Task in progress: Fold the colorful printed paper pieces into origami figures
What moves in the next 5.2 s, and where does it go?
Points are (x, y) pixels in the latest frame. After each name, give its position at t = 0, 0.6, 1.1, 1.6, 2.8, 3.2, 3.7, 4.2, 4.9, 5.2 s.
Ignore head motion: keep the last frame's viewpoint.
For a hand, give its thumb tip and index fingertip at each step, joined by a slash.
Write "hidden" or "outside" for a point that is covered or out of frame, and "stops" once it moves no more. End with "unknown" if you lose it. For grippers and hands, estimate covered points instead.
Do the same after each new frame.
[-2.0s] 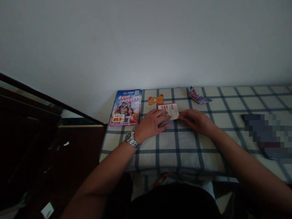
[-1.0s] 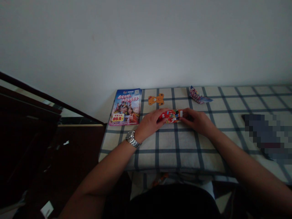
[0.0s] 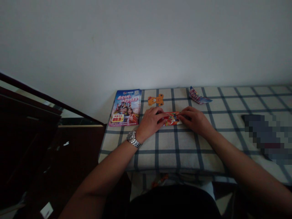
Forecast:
left hand: (166, 120)/(169, 115) (166, 121)/(171, 118) (166, 121)/(170, 114) (165, 120)/(164, 112) (165, 121)/(163, 116) (165, 120)/(164, 115) (166, 120)/(165, 116) (166, 120)/(165, 116) (168, 123)/(173, 121) (168, 123)/(174, 120)

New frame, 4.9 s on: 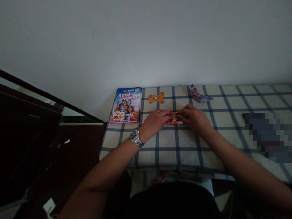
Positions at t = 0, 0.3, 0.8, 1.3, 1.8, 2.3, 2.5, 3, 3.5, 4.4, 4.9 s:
left hand: (169, 121)/(174, 120) (169, 122)/(175, 118) (171, 126)/(177, 119) (172, 126)/(177, 119) (172, 124)/(176, 119) stops
right hand: (178, 116)/(178, 115) (178, 115)/(178, 115) (180, 114)/(179, 114) (181, 115)/(180, 115) (178, 119)/(177, 116) (178, 120)/(177, 117) (178, 119)/(177, 117) (177, 121)/(176, 116) (175, 122)/(177, 117) stops

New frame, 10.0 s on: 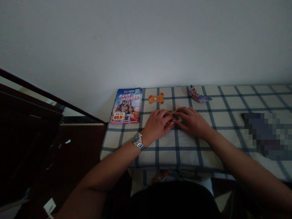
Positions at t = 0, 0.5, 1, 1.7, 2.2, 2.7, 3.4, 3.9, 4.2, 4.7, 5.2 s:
red and white printed paper: (175, 120) (173, 124) (172, 124) (172, 127) (174, 128) (174, 128) (175, 124) stops
left hand: (173, 123)/(173, 119) (173, 124)/(173, 120) (167, 116)/(169, 113) (167, 118)/(168, 116) (167, 119)/(167, 118) (167, 119)/(168, 117) (167, 116)/(168, 114) (167, 115)/(167, 113) stops
right hand: (176, 123)/(173, 115) (178, 119)/(173, 114) (178, 120)/(171, 117) (177, 121)/(174, 118) (177, 121)/(175, 117) (177, 120)/(177, 117) (178, 118)/(179, 114) (178, 116)/(178, 112) (178, 116)/(178, 112) (179, 116)/(179, 112) (179, 114)/(179, 115)

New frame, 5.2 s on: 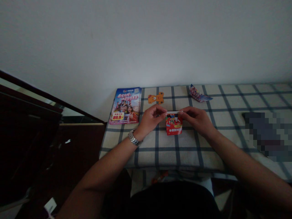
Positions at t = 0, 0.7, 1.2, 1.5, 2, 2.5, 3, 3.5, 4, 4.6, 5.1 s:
red and white printed paper: (174, 123) (174, 123) (174, 123) (174, 123) (174, 123) (174, 123) (176, 125) (175, 125) (175, 126) (175, 128) (175, 129)
left hand: (168, 115)/(165, 113) (168, 114)/(165, 112) (168, 115)/(165, 113) (168, 115)/(165, 113) (168, 115)/(165, 113) (168, 115)/(165, 113) (168, 114)/(165, 113) (169, 116)/(169, 113) (171, 117)/(168, 118) stops
right hand: (179, 114)/(179, 115) (181, 113)/(178, 114) (181, 113)/(178, 112) (180, 114)/(179, 115) (181, 114)/(179, 115) (181, 113)/(179, 112) (180, 113)/(181, 115) (179, 114)/(178, 114) (179, 115)/(176, 114) (177, 117)/(176, 120) (177, 118)/(174, 120)

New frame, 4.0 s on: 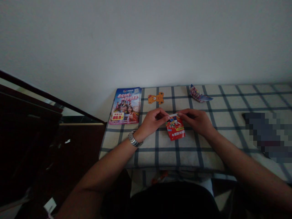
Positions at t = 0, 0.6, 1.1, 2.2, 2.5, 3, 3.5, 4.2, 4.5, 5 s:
red and white printed paper: (175, 127) (175, 128) (175, 129) (176, 132) (177, 133) (176, 131) (175, 127) (173, 126) stops
left hand: (171, 118)/(168, 118) (171, 119)/(167, 120) (172, 119)/(169, 120) (172, 120)/(170, 122) (173, 122)/(172, 123) (172, 120)/(170, 122) (171, 119)/(170, 120) (172, 120)/(170, 121) (171, 119)/(171, 120) (170, 118)/(169, 119)
right hand: (179, 115)/(176, 115) (177, 117)/(176, 120) (177, 118)/(174, 120) (175, 123)/(173, 127) (175, 124)/(174, 128) (176, 122)/(174, 126) (176, 121)/(174, 123) (178, 120)/(176, 125) (179, 119)/(178, 125) (180, 118)/(179, 124)

